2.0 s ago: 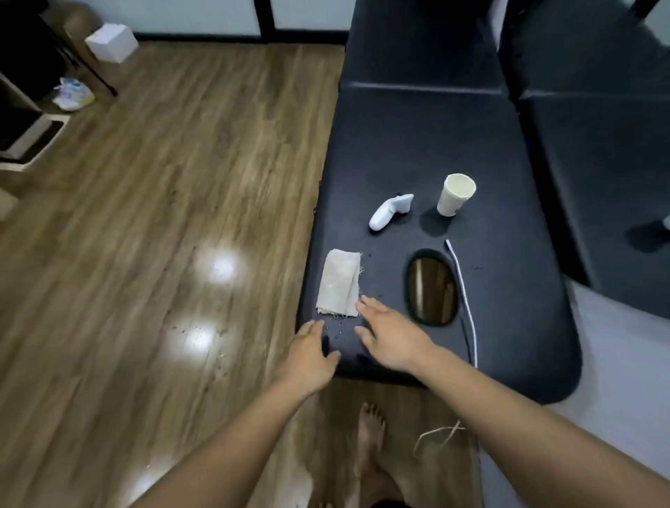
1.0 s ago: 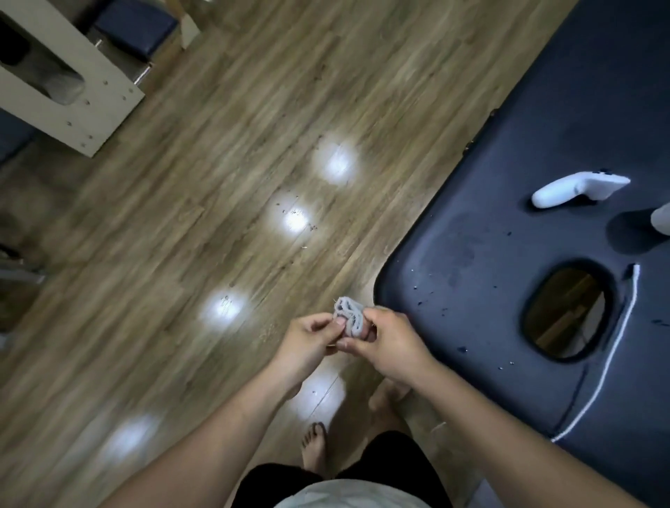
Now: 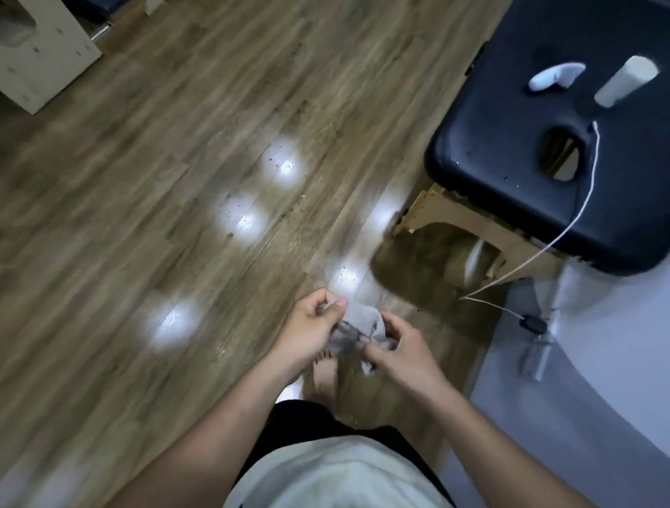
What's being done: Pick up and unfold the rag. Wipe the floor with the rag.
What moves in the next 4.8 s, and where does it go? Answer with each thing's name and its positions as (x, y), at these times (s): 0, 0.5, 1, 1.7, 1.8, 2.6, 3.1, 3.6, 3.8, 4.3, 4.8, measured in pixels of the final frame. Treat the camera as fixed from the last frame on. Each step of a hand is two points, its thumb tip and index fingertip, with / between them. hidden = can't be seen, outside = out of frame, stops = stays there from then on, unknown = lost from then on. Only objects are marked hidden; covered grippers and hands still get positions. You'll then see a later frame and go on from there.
light grey cloth rag: (359, 328) (376, 470) (299, 489) (125, 461) (142, 463) outside outside (374, 446) (380, 397) (412, 373) (425, 372)
left hand: (344, 302)/(341, 314) (331, 421)/(330, 444) (288, 462)/(294, 481) (128, 433)/(143, 433) (138, 441)/(152, 431) outside outside/(373, 507) (346, 454)/(368, 405) (349, 404)/(374, 370) (395, 376)/(413, 361) (392, 339)/(420, 315)
right hand: (358, 347)/(361, 322) (426, 462)/(421, 455) (331, 476)/(328, 456) (175, 446)/(168, 451) (171, 454)/(185, 445) outside outside (386, 478)/(398, 445) (389, 425)/(402, 403) (423, 381)/(429, 372) (408, 373)/(419, 366)

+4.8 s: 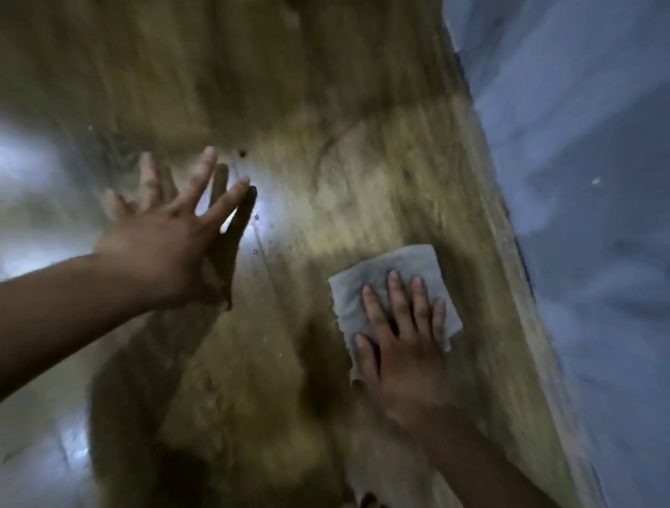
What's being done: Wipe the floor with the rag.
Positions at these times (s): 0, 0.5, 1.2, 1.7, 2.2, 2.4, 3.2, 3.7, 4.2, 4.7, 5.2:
light grey cloth rag: (394, 304) (403, 168) (449, 231) (410, 61) (422, 77) (454, 185) (500, 300) (457, 190) (409, 67) (431, 218) (378, 128)
left hand: (238, 313)/(244, 170) (225, 291)/(245, 141) (220, 286)/(241, 144) (219, 291)/(247, 148) (217, 292)/(243, 151) (221, 301)/(248, 147) (205, 300)/(227, 193) (217, 287)/(246, 175) (225, 297)/(240, 145) (222, 287)/(239, 148) (217, 287)/(240, 150)
right hand: (359, 338)/(368, 291) (371, 187)/(375, 141) (417, 250)/(423, 214) (412, 109)/(415, 73) (403, 106)/(416, 58) (440, 219)/(446, 176) (487, 327)/(499, 287) unknown

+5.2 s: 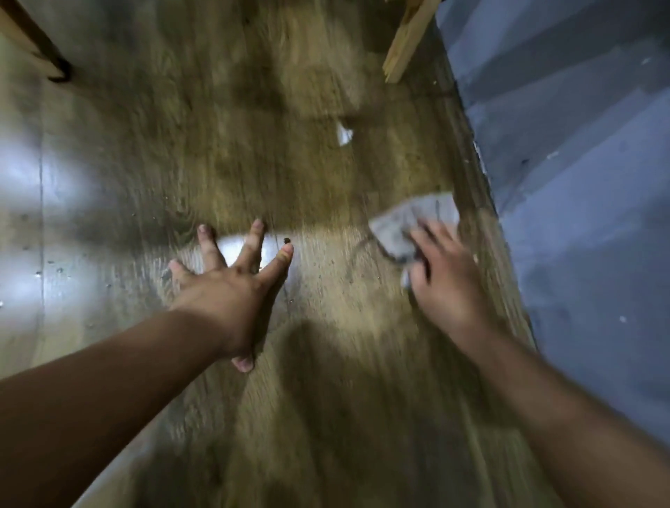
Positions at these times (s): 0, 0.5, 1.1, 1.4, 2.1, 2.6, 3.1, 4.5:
light grey cloth rag: (415, 228) (370, 95) (398, 187) (387, 152) (354, 109) (365, 458) (281, 102) (337, 101)
left hand: (247, 363)/(291, 237) (247, 364)/(291, 237) (249, 365)/(290, 238) (246, 367)/(287, 237) (251, 366)/(265, 226) (183, 373)/(162, 229) (184, 373)/(165, 228) (186, 366)/(162, 230)
right hand: (418, 255)/(412, 226) (365, 127)/(366, 89) (376, 190)/(376, 150) (380, 182)/(378, 142) (353, 137)/(341, 94) (342, 484)/(313, 449) (295, 143)/(278, 107) (307, 122)/(324, 90)

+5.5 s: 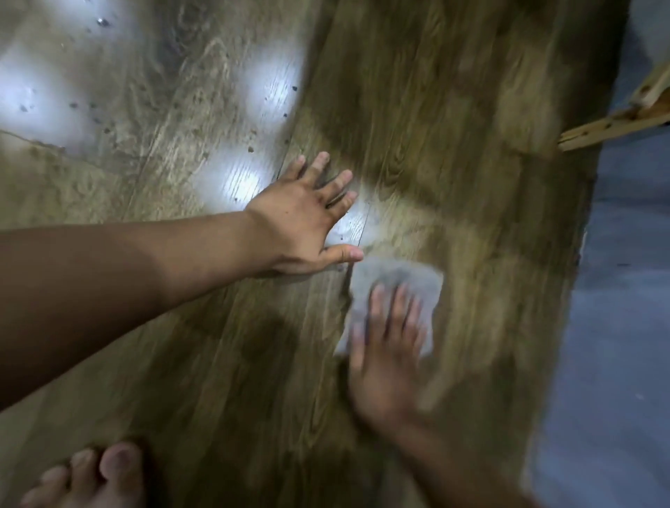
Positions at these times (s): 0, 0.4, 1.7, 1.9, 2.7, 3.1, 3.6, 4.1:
light grey cloth rag: (390, 308) (427, 135) (341, 361) (399, 162) (332, 146) (295, 295) (368, 60) (271, 420)
left hand: (364, 248)/(355, 182) (357, 247)/(353, 187) (234, 356)/(243, 323) (231, 346)/(246, 299) (231, 322)/(211, 258) (232, 321)/(213, 263) (214, 316)/(211, 263) (206, 316)/(206, 264)
right hand: (349, 329)/(366, 295) (400, 131)/(427, 103) (290, 349)/(322, 303) (373, 154)/(401, 128) (289, 150)/(313, 105) (248, 338)/(268, 284) (338, 51)/(359, 53) (226, 480)/(226, 408)

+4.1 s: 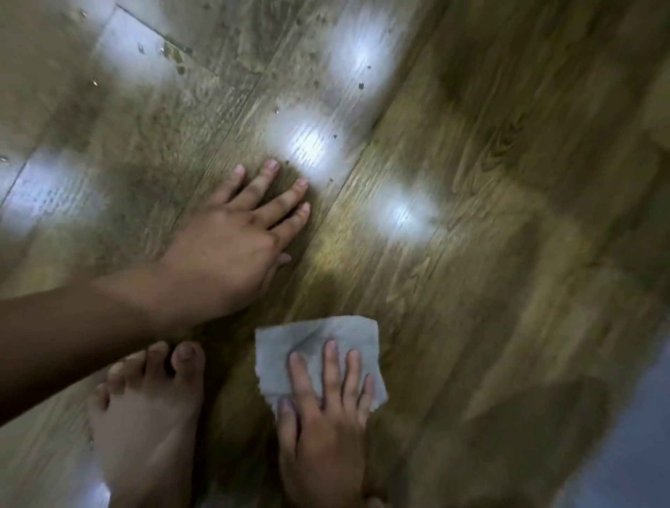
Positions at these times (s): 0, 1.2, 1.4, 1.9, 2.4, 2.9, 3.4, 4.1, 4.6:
light grey cloth rag: (320, 367) outside (287, 98) outside (326, 107) (306, 123) outside outside (207, 273)
left hand: (285, 250)/(292, 201) (171, 268)/(181, 210) (206, 231)/(193, 141) (194, 297)/(185, 152) (189, 297)/(183, 153) (176, 303)/(188, 159) (74, 289)/(50, 218) outside (32, 342)/outside
right hand: (270, 407)/(283, 343) outside (287, 165)/(258, 101) outside (352, 145)/(328, 126) (287, 223)/(260, 190) outside (314, 27)/outside (250, 330)/(219, 294)

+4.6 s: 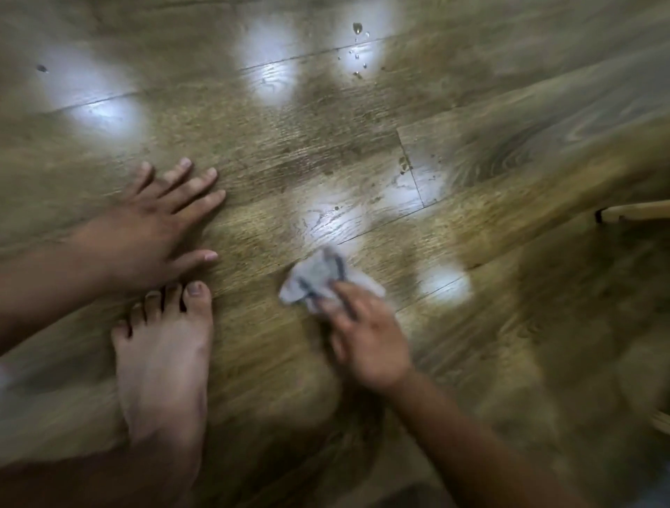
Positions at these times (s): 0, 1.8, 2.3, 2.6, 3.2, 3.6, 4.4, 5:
light grey cloth rag: (329, 282) outside (413, 286) (513, 420) (461, 229) outside (607, 481) (552, 180)
left hand: (215, 253)/(220, 190) (349, 301)/(364, 262) (331, 271)/(357, 229) (364, 303)/(385, 276) (312, 309)/(379, 288) (366, 330)/(459, 289) (413, 298)/(507, 260) (408, 290)/(503, 260)
right hand: (334, 338)/(322, 300) outside (375, 284)/(390, 268) (487, 431)/(488, 413) (441, 240)/(437, 225) outside (575, 463)/(571, 467) (539, 193)/(542, 175)

